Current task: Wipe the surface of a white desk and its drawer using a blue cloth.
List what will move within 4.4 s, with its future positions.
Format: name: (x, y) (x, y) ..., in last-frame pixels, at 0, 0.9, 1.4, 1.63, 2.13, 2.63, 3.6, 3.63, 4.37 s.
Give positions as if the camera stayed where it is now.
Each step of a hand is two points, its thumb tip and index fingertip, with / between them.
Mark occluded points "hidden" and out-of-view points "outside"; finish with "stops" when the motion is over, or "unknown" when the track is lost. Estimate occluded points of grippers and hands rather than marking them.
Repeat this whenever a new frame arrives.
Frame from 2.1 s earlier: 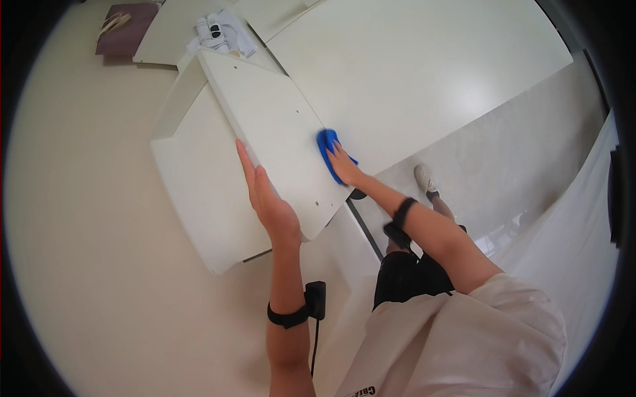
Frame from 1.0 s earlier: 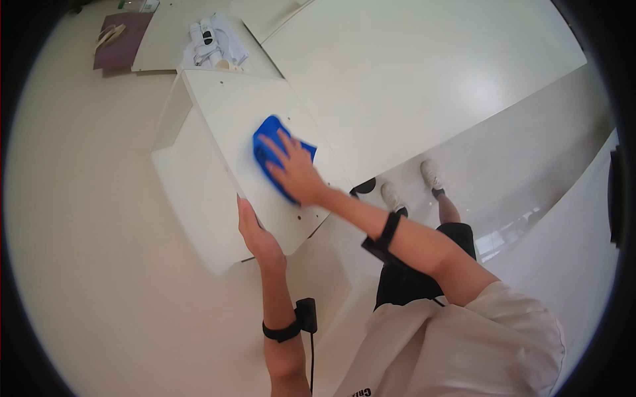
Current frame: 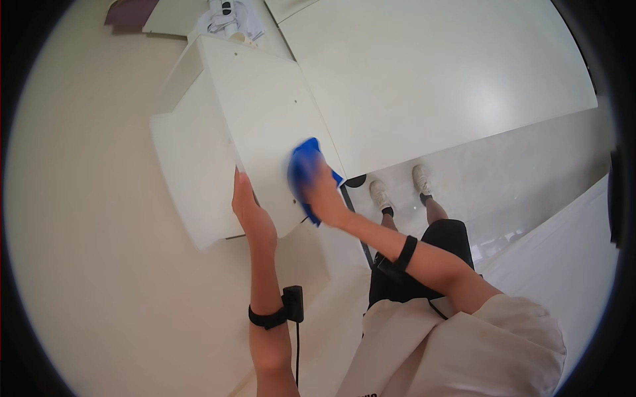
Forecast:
blue cloth: (310, 178) (251, 104) (282, 62) (276, 37) (260, 11) (249, 10) (255, 8) (255, 9) (259, 34)
left hand: (234, 175)/(243, 157) (234, 179)/(224, 167) (264, 145)/(232, 130) (265, 142)/(231, 126) (254, 139)/(225, 124) (252, 143)/(224, 124) unknown
right hand: (298, 186)/(302, 154) (257, 120)/(237, 87) (278, 81)/(253, 68) (273, 58)/(243, 41) (251, 44)/(256, 34) (235, 53)/(250, 35) (246, 35)/(251, 25) (247, 35)/(252, 25) (238, 61)/(198, 24)

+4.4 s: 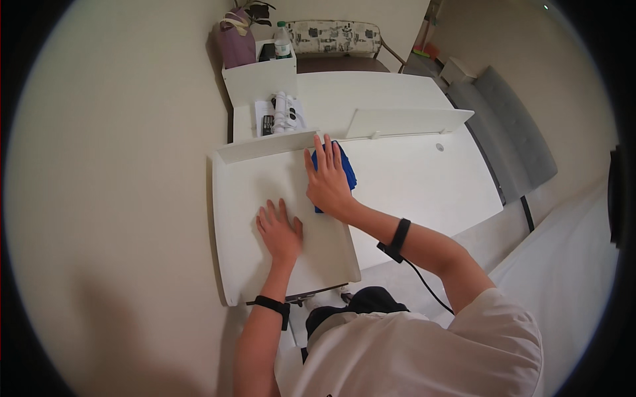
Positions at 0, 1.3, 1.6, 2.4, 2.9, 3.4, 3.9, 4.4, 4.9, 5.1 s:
blue cloth: (333, 176) (329, 183) (324, 165) (331, 200) (321, 163) (325, 177) (330, 190) (323, 166) (321, 162) (328, 184)
right hand: (315, 180)/(312, 152) (324, 184)/(319, 173) (318, 167)/(317, 161) (328, 202)/(329, 190) (315, 163)/(320, 154) (323, 183)/(325, 169) (320, 190)/(315, 168) (319, 173)/(316, 152) (322, 167)/(318, 154) (323, 185)/(325, 176)

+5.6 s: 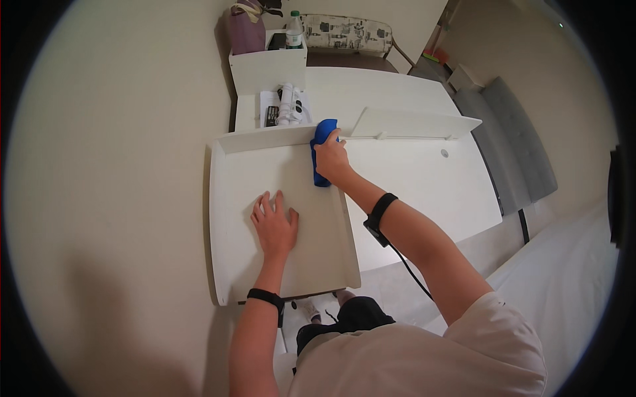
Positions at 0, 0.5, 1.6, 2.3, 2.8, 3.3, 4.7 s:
blue cloth: (324, 152) (335, 205) (330, 169) (328, 163) (325, 156) (330, 184) (327, 155)
right hand: (321, 162)/(323, 149) (334, 216)/(334, 197) (313, 163)/(315, 158) (323, 180)/(327, 168) (315, 169)/(322, 159) (321, 206)/(326, 191) (318, 181)/(325, 169)

